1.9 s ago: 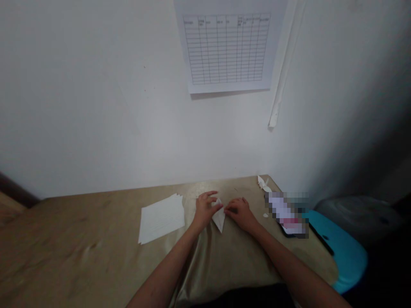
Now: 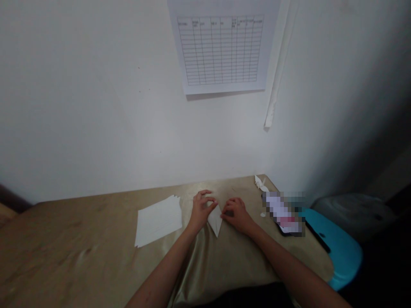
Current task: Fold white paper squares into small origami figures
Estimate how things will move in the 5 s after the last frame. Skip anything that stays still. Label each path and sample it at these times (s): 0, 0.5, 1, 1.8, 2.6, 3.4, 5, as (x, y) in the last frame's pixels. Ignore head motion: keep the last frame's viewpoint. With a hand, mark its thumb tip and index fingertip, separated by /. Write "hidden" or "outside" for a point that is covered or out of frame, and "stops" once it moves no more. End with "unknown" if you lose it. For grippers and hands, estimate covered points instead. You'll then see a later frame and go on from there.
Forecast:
folded white paper diamond: (215, 218) (214, 218) (218, 217) (217, 219) (215, 219) (217, 219) (222, 212)
left hand: (217, 202)/(217, 202) (216, 201)/(216, 202) (219, 207)/(216, 205) (220, 211)/(218, 210) (215, 203)/(215, 203) (218, 207)/(218, 206) unknown
right hand: (221, 217)/(222, 216) (222, 216)/(222, 216) (223, 211)/(224, 211) (221, 212)/(222, 213) (222, 214)/(223, 214) (222, 211)/(222, 210) (229, 211)/(229, 211)

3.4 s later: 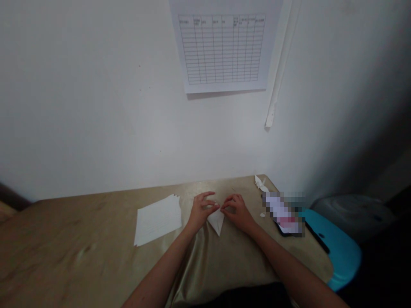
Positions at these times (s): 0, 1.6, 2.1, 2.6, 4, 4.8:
right hand: (222, 210)/(222, 210) (229, 210)/(228, 211) (228, 211)/(227, 211) (228, 210)/(228, 210) (221, 231)/(223, 206) (222, 227)/(225, 202)

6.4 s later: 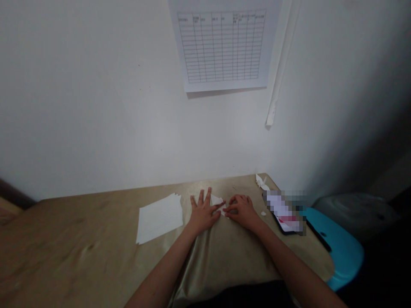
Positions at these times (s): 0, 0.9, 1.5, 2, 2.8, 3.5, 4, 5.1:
right hand: (226, 215)/(224, 211) (226, 215)/(225, 212) (226, 215)/(225, 211) (225, 215)/(225, 211) (226, 213)/(225, 212) (233, 207)/(230, 204) (225, 212)/(223, 212) (225, 211)/(224, 211)

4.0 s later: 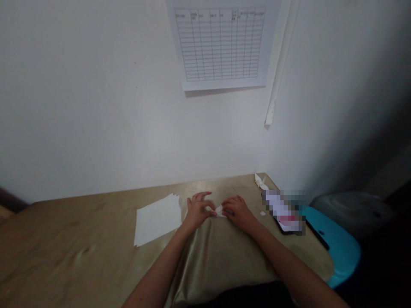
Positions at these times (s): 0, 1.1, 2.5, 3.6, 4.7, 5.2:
left hand: (215, 214)/(214, 211) (208, 213)/(208, 212) (217, 216)/(210, 213) (206, 215)/(208, 212) (205, 211)/(208, 207) (219, 220)/(217, 211)

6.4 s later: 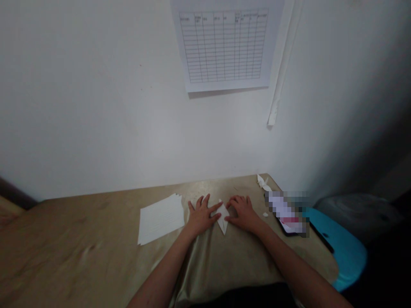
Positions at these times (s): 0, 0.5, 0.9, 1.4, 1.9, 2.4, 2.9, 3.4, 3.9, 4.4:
left hand: (220, 215)/(221, 203) (219, 215)/(218, 203) (219, 219)/(224, 215) (215, 214)/(221, 214) (216, 218)/(223, 216) (222, 217)/(224, 216) (220, 214)/(222, 215) (220, 214)/(221, 214) (220, 212)/(221, 212) (224, 213)/(224, 213)
right hand: (227, 219)/(227, 208) (224, 226)/(228, 208) (231, 210)/(230, 209) (237, 207)/(231, 207) (240, 206)/(231, 210) (231, 215)/(227, 215) (229, 212)/(227, 212) (227, 209)/(229, 208) stops

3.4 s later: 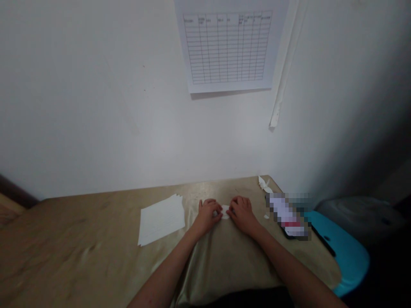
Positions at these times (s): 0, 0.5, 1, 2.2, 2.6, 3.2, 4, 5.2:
folded white paper diamond: (225, 211) (225, 211) (225, 211) (226, 213) (225, 213) (225, 211) (225, 211) (225, 203)
left hand: (221, 215)/(221, 216) (220, 214)/(222, 214) (225, 215)/(225, 215) (217, 218)/(223, 211) (216, 218)/(222, 211) (224, 216)/(223, 211) (215, 217)/(220, 211) (228, 220)/(222, 204)
right hand: (228, 211)/(230, 209) (228, 210)/(229, 210) (227, 211)/(229, 208) (234, 213)/(226, 207) (237, 213)/(226, 208) (230, 214)/(228, 207) (238, 213)/(229, 208) (237, 211)/(226, 205)

